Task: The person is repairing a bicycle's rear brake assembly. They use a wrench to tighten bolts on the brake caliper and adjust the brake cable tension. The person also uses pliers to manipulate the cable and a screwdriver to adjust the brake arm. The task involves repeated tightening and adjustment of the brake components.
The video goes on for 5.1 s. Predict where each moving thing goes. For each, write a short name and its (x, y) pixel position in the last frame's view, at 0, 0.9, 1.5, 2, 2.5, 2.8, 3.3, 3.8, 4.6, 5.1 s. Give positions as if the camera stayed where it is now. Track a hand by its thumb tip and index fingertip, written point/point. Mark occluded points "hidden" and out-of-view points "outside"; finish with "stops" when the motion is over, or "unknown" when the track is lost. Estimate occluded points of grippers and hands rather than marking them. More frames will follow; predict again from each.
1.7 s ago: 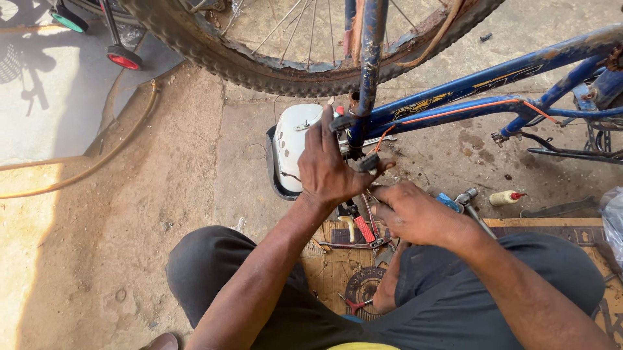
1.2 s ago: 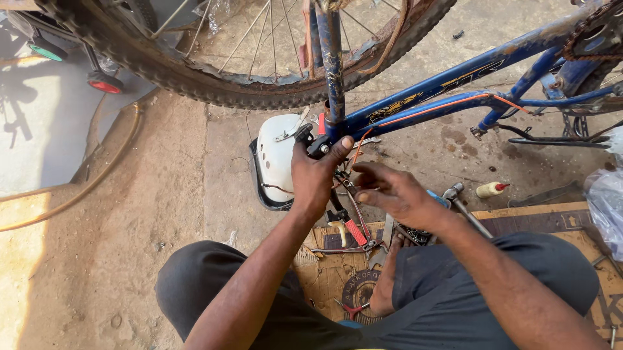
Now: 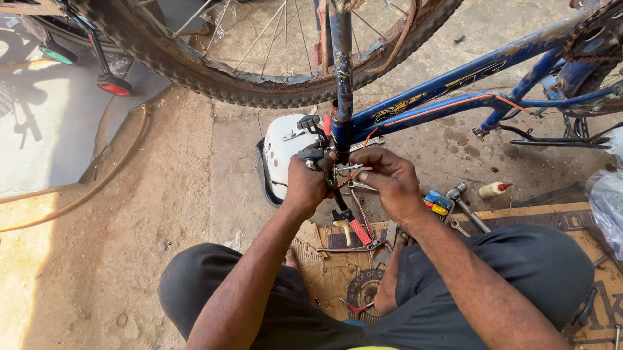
black brake caliper with pads: (315, 151) (328, 159) (326, 156) (328, 156) (310, 147) (307, 133) (280, 94) (284, 101) (289, 104) (292, 103)
left hand: (336, 152)/(337, 155) (330, 171)/(331, 149) (323, 160)/(320, 148) (327, 159)/(325, 154) (314, 154)/(318, 152) (311, 140)/(316, 142) (284, 106)/(288, 107) (281, 106)/(288, 114) (279, 99)/(282, 110) (281, 103)/(286, 115)
right hand: (363, 171)/(359, 160) (362, 177)/(356, 173) (358, 176)/(354, 170) (356, 174)/(353, 170) (349, 174)/(346, 181) (338, 180)/(336, 185) (316, 138)/(313, 134) (298, 118)/(304, 114) (307, 115)/(306, 125) (306, 116)/(305, 124)

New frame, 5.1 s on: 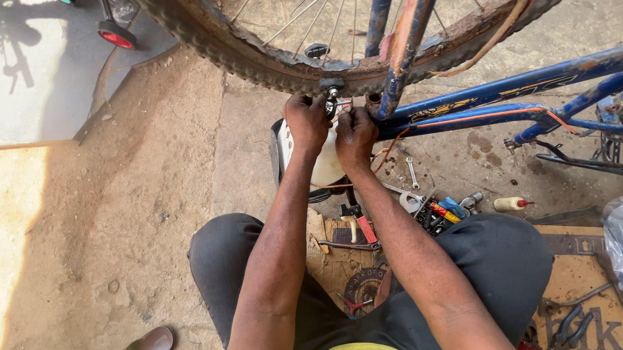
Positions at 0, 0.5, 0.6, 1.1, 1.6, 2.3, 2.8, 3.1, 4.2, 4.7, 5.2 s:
black brake caliper with pads: (332, 95) (349, 98) (356, 97) (345, 95) (352, 97) (340, 92) (310, 90) (322, 91) (340, 113) (347, 108) (338, 85)
left hand: (321, 94)/(324, 108) (329, 96)/(328, 106) (330, 94)/(331, 100) (331, 97)/(327, 110) (336, 96)/(338, 96) (342, 93)/(333, 78) (321, 87)/(324, 82) (332, 90)/(334, 89) (349, 80)/(357, 80) (343, 114)/(341, 113) (351, 92)/(344, 84)
right hand: (346, 112)/(343, 121) (339, 115)/(336, 123) (337, 117)/(335, 123) (341, 112)/(340, 121) (340, 113)/(341, 117) (381, 160)/(377, 159) (426, 153)/(423, 148) (417, 164)/(414, 159) (375, 205)/(374, 201) (384, 175)/(383, 168) (387, 212)/(388, 207)

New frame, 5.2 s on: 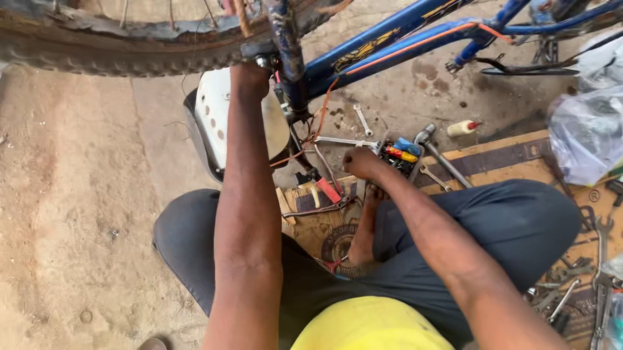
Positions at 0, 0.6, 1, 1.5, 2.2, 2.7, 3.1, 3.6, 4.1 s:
black brake caliper with pads: (262, 59) (274, 59) (251, 53) (240, 54) (307, 60) (314, 56) (292, 62) (264, 74) (270, 73)
left hand: (277, 63)/(269, 57) (279, 66)/(277, 51) (261, 53)/(250, 33) (237, 38)/(235, 35) (295, 59)/(296, 60) (301, 61)/(301, 58) (280, 77)/(284, 76) (274, 75)/(273, 64) (268, 87)/(274, 82)
right hand: (346, 172)/(347, 168) (336, 173)/(333, 170) (330, 175)/(323, 172) (384, 95)/(379, 90) (331, 53)/(324, 56) (308, 50)/(305, 48) (304, 55)/(305, 47) (306, 45)/(312, 68) (317, 47)/(315, 57)

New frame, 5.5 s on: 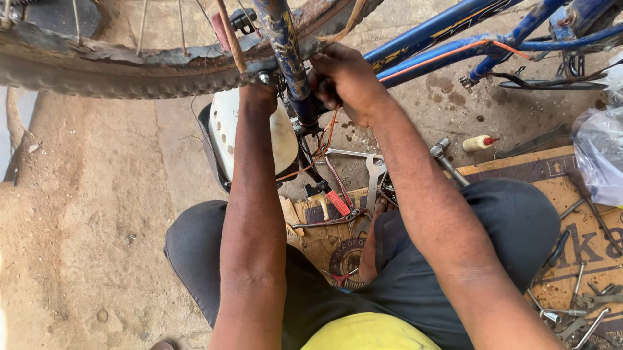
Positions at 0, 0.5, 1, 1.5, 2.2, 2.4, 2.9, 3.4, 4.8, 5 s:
black brake caliper with pads: (265, 76) (265, 73) (247, 84) (227, 80) (234, 70) (233, 63) (246, 73) (222, 44) (271, 74) (270, 67)
small steel socket wrench: hidden hidden hidden hidden hidden hidden hidden hidden (343, 149) (349, 169)
left hand: (269, 84)/(270, 82) (271, 84)/(274, 77) (264, 84)/(264, 80) (240, 64)/(248, 63) (233, 57)/(246, 54) (233, 55)/(246, 52) (262, 65)/(263, 56) (236, 48)/(233, 39) (278, 84)/(280, 72) (273, 78)/(279, 70)
right hand: (313, 60)/(312, 65) (311, 57)/(313, 68) (306, 64)/(308, 78) (300, 60)/(298, 70) (299, 54)/(296, 60) (298, 53)/(294, 59) (303, 61)/(303, 60) (347, 87)/(350, 61) (358, 151)/(353, 151) (348, 180)/(344, 168)

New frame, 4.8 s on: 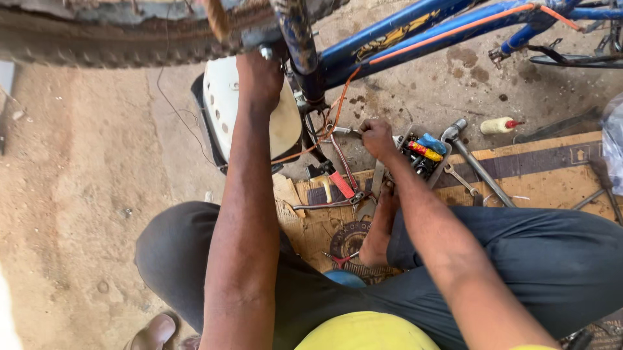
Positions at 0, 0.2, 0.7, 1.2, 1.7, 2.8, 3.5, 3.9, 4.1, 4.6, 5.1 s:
black brake caliper with pads: (267, 49) (265, 39) (277, 30) (269, 26) (252, 19) (229, 33) (232, 33) (219, 34) (216, 34) (227, 31) (254, 40)
small steel socket wrench: (349, 132) (355, 157) (328, 178) (334, 172) (335, 168) (334, 169) (323, 167) (323, 167) (321, 167) (339, 162) (369, 95)
left hand: (275, 61)/(277, 46) (269, 53)/(276, 42) (275, 51)/(281, 53) (270, 43)/(273, 45) (259, 33)/(261, 32) (254, 44)/(255, 34) (253, 23)/(259, 9) (232, 17)/(250, 7) (259, 39)/(261, 34) (266, 44)/(265, 31) (268, 58)/(266, 45)
right hand: (365, 135)/(360, 135) (353, 169)/(349, 155) (318, 196)/(334, 175) (320, 183)/(332, 172) (324, 182)/(335, 177) (325, 177)/(330, 165) (313, 185)/(331, 168) (311, 191)/(334, 173) (315, 187)/(333, 174) (333, 171)/(338, 167) (363, 111)/(368, 89)

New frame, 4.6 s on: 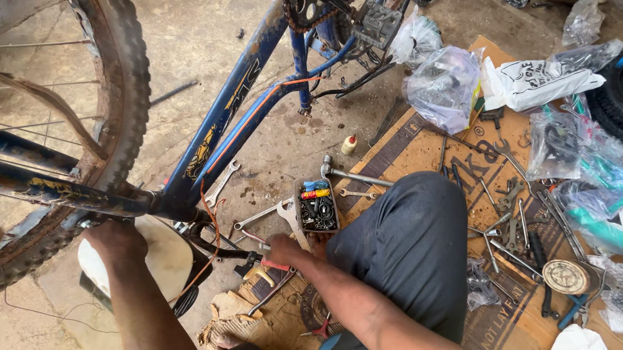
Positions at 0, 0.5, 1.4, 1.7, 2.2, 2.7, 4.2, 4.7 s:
black brake caliper with pads: (86, 222) (121, 209) (128, 219) (134, 217) (135, 220) (145, 221) (143, 209) (143, 210)
small steel socket wrench: (265, 246) (231, 190) (153, 197) (160, 190) (161, 192) (174, 198) hidden (166, 193)
left hand: (127, 208)/(122, 199) (142, 214)/(135, 205) (144, 209)/(145, 206) (147, 214)/(145, 209) (148, 216)/(142, 206) (151, 211)/(148, 205) (158, 209)/(156, 201) (160, 211)/(153, 202)
right hand: (264, 256)/(268, 250) (235, 203)/(229, 186) (174, 210)/(153, 188) (174, 199)/(180, 199) (183, 202)/(165, 180) (175, 201)/(167, 197) (180, 204)/(177, 198) (172, 203)/(174, 198)

